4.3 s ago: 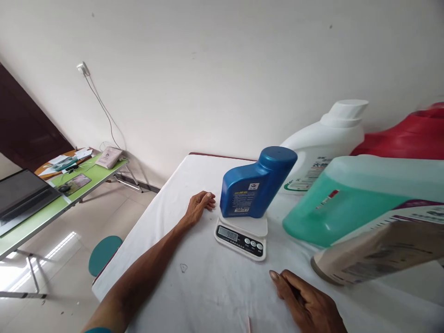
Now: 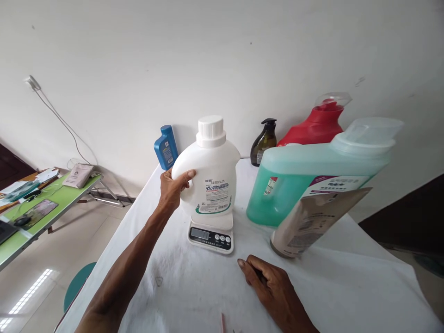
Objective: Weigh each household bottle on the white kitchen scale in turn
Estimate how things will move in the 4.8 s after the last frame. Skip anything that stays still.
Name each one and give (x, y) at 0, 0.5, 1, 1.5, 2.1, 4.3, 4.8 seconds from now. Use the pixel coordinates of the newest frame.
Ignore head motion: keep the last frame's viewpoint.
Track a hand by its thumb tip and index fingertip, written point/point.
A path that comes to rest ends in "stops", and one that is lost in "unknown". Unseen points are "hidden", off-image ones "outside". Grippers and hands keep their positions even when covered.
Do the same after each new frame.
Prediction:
white detergent jug: (210, 175) (209, 173) (207, 173) (207, 173) (207, 173) (185, 145) (181, 143)
left hand: (193, 170)/(186, 178) (185, 174)/(186, 180) (170, 201)/(176, 204) (178, 209)/(177, 207) (179, 210)/(178, 207) (178, 139)/(177, 151) (178, 136)/(175, 144)

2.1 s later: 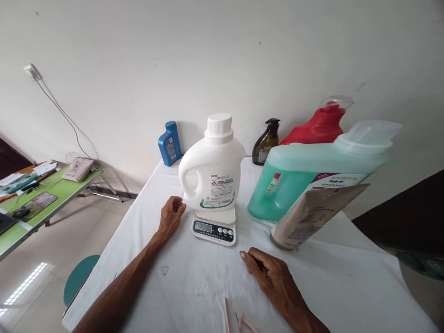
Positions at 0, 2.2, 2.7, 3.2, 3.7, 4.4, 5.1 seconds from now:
white detergent jug: (214, 168) (196, 141) (187, 140) (187, 140) (189, 126) stops
translucent jug of green liquid: (312, 178) (312, 178) (312, 178) (312, 178) (312, 178) (293, 169) (229, 153)
left hand: (184, 205)/(182, 203) (188, 135)/(185, 147) (184, 133)/(181, 141) (183, 135)/(174, 139) (302, 182)/(284, 167) (300, 153)/(280, 158) (222, 133)/(210, 146)

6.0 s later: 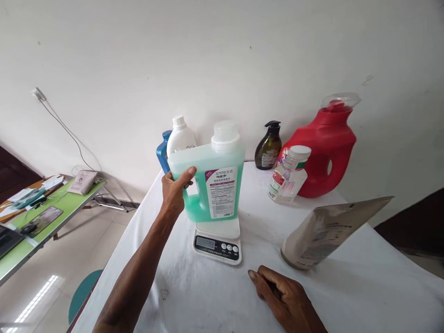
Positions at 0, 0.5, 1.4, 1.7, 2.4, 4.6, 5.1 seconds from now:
translucent jug of green liquid: (210, 179) (213, 179) (211, 179) (211, 179) (211, 179) (159, 173) (150, 172)
left hand: (193, 168)/(189, 176) (196, 170)/(194, 179) (166, 191)/(175, 198) (177, 203)/(182, 212) (183, 207)/(183, 215) (139, 162)/(140, 170) (139, 160)/(139, 165)

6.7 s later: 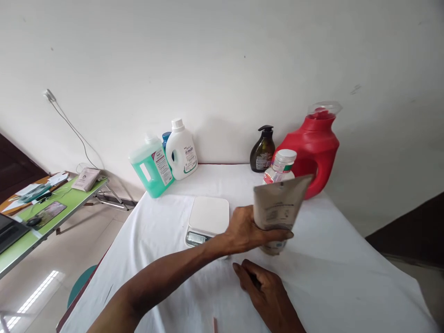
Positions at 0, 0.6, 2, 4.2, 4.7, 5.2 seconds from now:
beige squeeze tube: (278, 212) (206, 184) (209, 186) (203, 178) (203, 148) (205, 146)
left hand: (299, 238)/(283, 226) (215, 202)/(210, 195) (167, 192)/(180, 201) (209, 189)/(208, 187) (210, 158)/(206, 158) (211, 158)/(203, 155)
right hand: (234, 262)/(249, 286) (231, 265)/(251, 287) (240, 229)/(246, 246) unknown

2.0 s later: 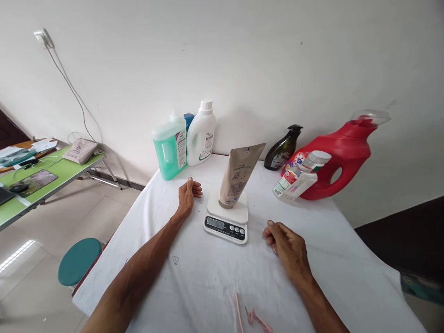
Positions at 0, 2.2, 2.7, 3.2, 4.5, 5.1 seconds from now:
beige squeeze tube: (238, 176) (237, 166) (227, 136) (227, 134) (231, 135) (231, 135)
small clear bottle with white cap: (299, 177) (299, 177) (299, 177) (299, 177) (252, 162) (234, 178)
left hand: (191, 176)/(200, 186) (246, 179)/(240, 176) (233, 147)/(229, 147) (232, 147)/(223, 144) (270, 178)/(258, 160) (247, 194)/(234, 174)

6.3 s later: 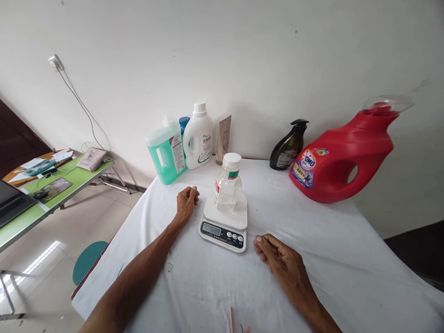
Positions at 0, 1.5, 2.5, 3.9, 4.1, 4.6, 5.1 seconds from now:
small clear bottle with white cap: (228, 182) (228, 182) (204, 150) (212, 151) stops
dark pump bottle: (288, 148) (288, 148) (288, 148) (295, 146) (292, 147) (267, 148) (229, 183)
left hand: (197, 186)/(198, 197) (199, 186)/(199, 196) (215, 164)/(203, 159) (303, 151)/(291, 134) (300, 152)/(285, 139) (277, 154)/(265, 142) (240, 191)/(228, 176)
right hand: (256, 235)/(258, 251) (258, 236)/(260, 252) (260, 234)/(264, 254) (262, 235)/(273, 255) (261, 234)/(273, 255) (261, 236)/(270, 256) (259, 236)/(263, 255)

